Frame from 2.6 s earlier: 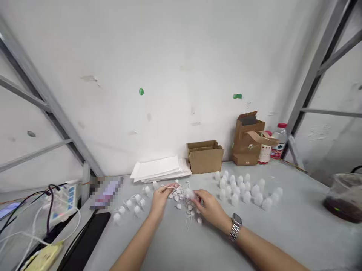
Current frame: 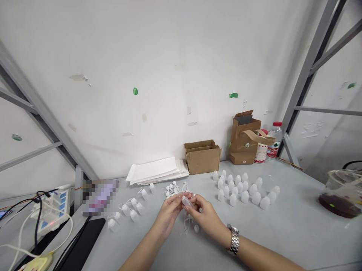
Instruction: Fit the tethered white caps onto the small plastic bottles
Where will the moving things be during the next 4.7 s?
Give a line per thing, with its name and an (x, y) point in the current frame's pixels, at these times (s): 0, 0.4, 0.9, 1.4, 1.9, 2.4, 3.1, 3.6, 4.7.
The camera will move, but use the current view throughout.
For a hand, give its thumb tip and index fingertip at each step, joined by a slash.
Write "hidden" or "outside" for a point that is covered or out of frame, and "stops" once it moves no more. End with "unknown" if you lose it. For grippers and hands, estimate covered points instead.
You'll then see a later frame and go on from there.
thin white plastic tether: (182, 197) (184, 189) (183, 191) (182, 188) (184, 195) (179, 195) (180, 196) stops

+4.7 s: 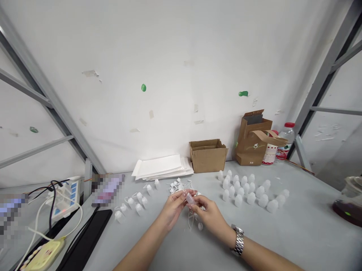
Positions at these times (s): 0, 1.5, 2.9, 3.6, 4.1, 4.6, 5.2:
small translucent plastic bottle: (191, 199) (198, 186) (192, 196) stops
thin white plastic tether: (187, 193) (194, 174) (186, 194) stops
left hand: (188, 192)/(193, 192) (180, 197)/(181, 195) (187, 192)/(187, 193) (185, 191)/(183, 188) (184, 191)/(184, 186) (186, 192)/(185, 185) (183, 190)/(182, 183)
right hand: (189, 203)/(188, 205) (198, 190)/(199, 193) (198, 201)/(196, 201) (199, 200)/(193, 199) (195, 194)/(195, 208) (197, 192)/(196, 206) (195, 196)/(193, 203)

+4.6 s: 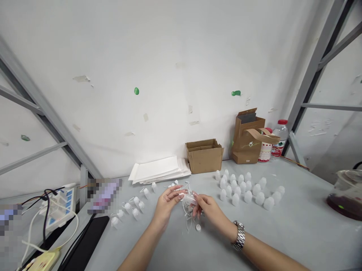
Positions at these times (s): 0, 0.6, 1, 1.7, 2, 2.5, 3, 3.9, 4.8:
thin white plastic tether: (186, 196) (184, 194) (184, 194) (191, 194) (192, 190) (182, 191) (184, 192) (183, 192) (183, 196)
left hand: (183, 195)/(182, 186) (180, 192)/(179, 185) (181, 193)/(180, 187) (185, 199)/(185, 202) (186, 199)/(185, 203) (171, 186)/(172, 183) (174, 188)/(178, 183) (175, 189)/(179, 185) (175, 188)/(183, 190)
right hand: (194, 193)/(193, 207) (192, 197)/(190, 205) (192, 198)/(192, 212) (197, 191)/(197, 202) (198, 191)/(197, 199) (194, 200)/(193, 204) (194, 204)/(192, 204) (192, 206)/(193, 209) (193, 204)/(195, 209)

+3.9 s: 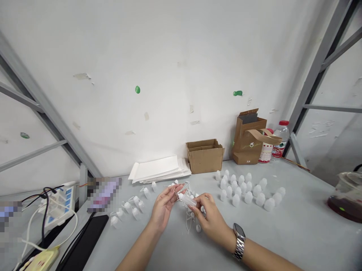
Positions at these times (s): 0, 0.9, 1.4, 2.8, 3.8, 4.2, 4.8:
small translucent plastic bottle: (189, 201) (189, 201) (189, 200) hidden (130, 221) stops
small white cap: (180, 195) (181, 196) (182, 197) hidden (129, 219) stops
small translucent plastic bottle: (223, 195) (223, 195) (223, 195) (223, 195) (212, 194) (208, 190) (195, 196)
thin white plastic tether: hidden hidden hidden hidden (187, 200) (176, 195) (174, 190)
left hand: (175, 189)/(179, 185) (175, 187)/(183, 190) (178, 190)/(187, 192) (142, 226)/(132, 211) (188, 204)/(189, 203) (180, 193)/(180, 196) (177, 190)/(177, 193)
right hand: (192, 206)/(193, 209) (193, 204)/(194, 209) (193, 204)/(194, 209) (193, 205)/(188, 196) (212, 194)/(213, 197) (206, 192)/(206, 189) (197, 201)/(194, 197)

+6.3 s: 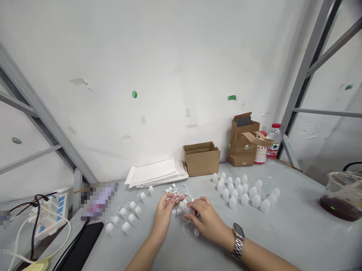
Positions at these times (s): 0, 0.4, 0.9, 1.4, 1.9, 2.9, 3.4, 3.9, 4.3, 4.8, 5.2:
thin white plastic tether: (176, 198) (181, 200) (183, 201) (182, 202) (181, 197) (179, 199) stops
left hand: (177, 195)/(176, 199) (181, 197)/(184, 199) (181, 198)/(187, 197) (185, 201)/(189, 199) (180, 197)/(184, 196) (181, 199)/(186, 197) (181, 198)/(188, 197) (182, 201)/(188, 199) (180, 198)/(186, 196) (184, 203)/(186, 197) (182, 200)/(186, 196)
right hand: (187, 214)/(186, 210) (186, 212)/(186, 210) (189, 209)/(183, 220) (188, 211)/(189, 211) (185, 207)/(184, 206) (188, 206)/(185, 213) (189, 205)/(185, 218) (191, 204)/(186, 219) (186, 207)/(187, 212) (187, 205)/(187, 213) (187, 205)/(187, 212)

